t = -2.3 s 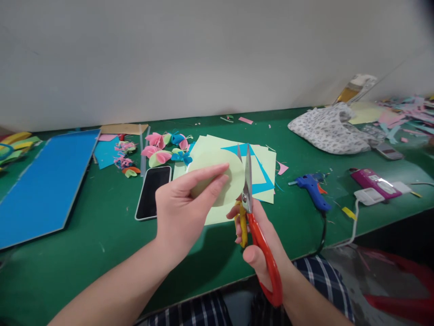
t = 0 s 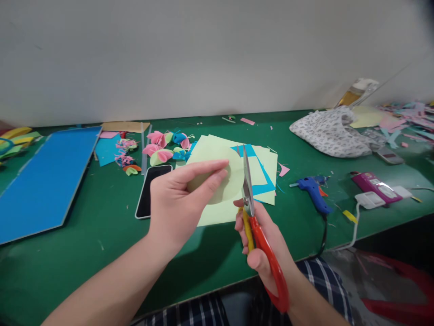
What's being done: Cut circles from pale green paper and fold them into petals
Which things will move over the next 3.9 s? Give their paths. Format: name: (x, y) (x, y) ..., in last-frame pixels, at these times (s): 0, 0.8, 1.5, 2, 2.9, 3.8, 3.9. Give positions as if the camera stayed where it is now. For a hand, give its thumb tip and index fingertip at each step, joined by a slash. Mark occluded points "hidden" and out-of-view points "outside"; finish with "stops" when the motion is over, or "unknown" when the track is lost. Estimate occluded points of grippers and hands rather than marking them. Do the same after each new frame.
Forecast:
pale green paper circle: (215, 175) (211, 173) (206, 170) (204, 168) (199, 164) (194, 159) (193, 159)
left hand: (221, 173)/(223, 165) (218, 169)/(220, 156) (218, 169)/(187, 118) (213, 167)/(183, 118) (208, 160)/(178, 115) (202, 155)/(174, 112) (202, 155)/(174, 113)
right hand: (258, 265)/(232, 205) (259, 273)/(233, 210) (254, 273)/(230, 214) (249, 272)/(231, 214) (248, 272)/(232, 216) (249, 260)/(234, 222) (253, 261)/(235, 217)

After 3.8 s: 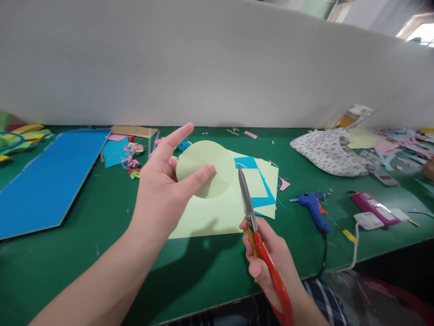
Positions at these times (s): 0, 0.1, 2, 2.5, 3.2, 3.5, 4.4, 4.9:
pale green paper circle: (205, 169) (205, 169) (225, 192) (224, 190) (224, 191) (224, 192) (221, 191) (220, 190)
left hand: (214, 166)/(192, 126) (214, 166)/(192, 126) (235, 189)/(220, 153) (234, 186)/(220, 152) (234, 187)/(221, 155) (233, 188)/(223, 155) (234, 187)/(224, 150) (233, 186)/(223, 148)
right hand: (255, 272)/(237, 233) (259, 273)/(238, 228) (281, 286)/(238, 217) (276, 287)/(238, 217) (276, 281)/(237, 218) unknown

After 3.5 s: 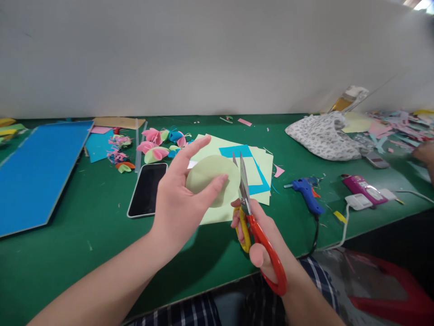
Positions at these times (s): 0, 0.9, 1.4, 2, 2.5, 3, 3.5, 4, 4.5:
red and yellow scissors: (248, 216) (249, 217) (249, 218) (250, 214) (270, 197) (272, 195) (254, 193) (249, 198) (251, 198)
pale green paper circle: (213, 180) (209, 180) (207, 179) (203, 179) (230, 211) (236, 192) (207, 204) (212, 208) (212, 213)
left hand: (223, 176)/(210, 142) (223, 174)/(210, 136) (222, 174)/(208, 132) (222, 177)/(210, 131) (241, 211)/(240, 167) (236, 187)/(227, 157) (203, 199)/(195, 172) (207, 202)/(202, 176) (210, 199)/(201, 174)

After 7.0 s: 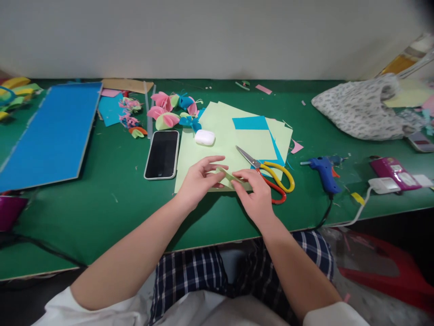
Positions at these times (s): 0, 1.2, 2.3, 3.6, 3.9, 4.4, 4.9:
left hand: (228, 173)/(224, 160) (234, 180)/(224, 153) (234, 180)/(224, 152) (229, 175)/(220, 150) (231, 177)/(222, 152) (236, 182)/(227, 175) (234, 180)/(228, 177)

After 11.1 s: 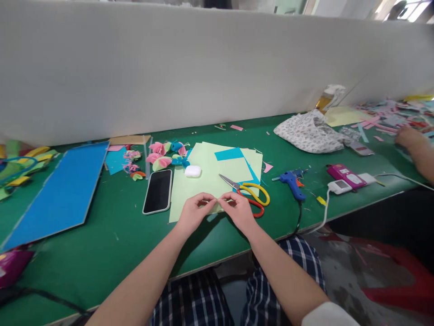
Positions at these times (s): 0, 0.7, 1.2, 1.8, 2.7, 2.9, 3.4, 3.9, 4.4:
red and yellow scissors: (243, 191) (243, 191) (243, 191) (243, 191) (242, 192) (250, 199) (280, 214) (280, 218) (271, 211)
pale green paper circle: (218, 206) (278, 325) (312, 265) (270, 178) (259, 170) stops
large pale green paper sheet: (204, 181) (204, 181) (204, 181) (204, 181) (204, 181) (203, 181) (204, 184) (205, 192) hidden
left hand: (218, 200)/(215, 204) (240, 229)/(233, 231) (251, 213)/(246, 209) (229, 237)/(227, 219) (236, 220)/(235, 204) (230, 215)/(228, 200) (230, 226)/(226, 207) (230, 260)/(229, 232) unknown
right hand: (219, 201)/(219, 203) (244, 227)/(243, 227) (266, 209)/(264, 207) (258, 167)/(258, 165) (259, 206)/(249, 193) (271, 215)/(256, 196) (289, 234)/(276, 216) (291, 229)/(284, 227) (277, 216)/(280, 219)

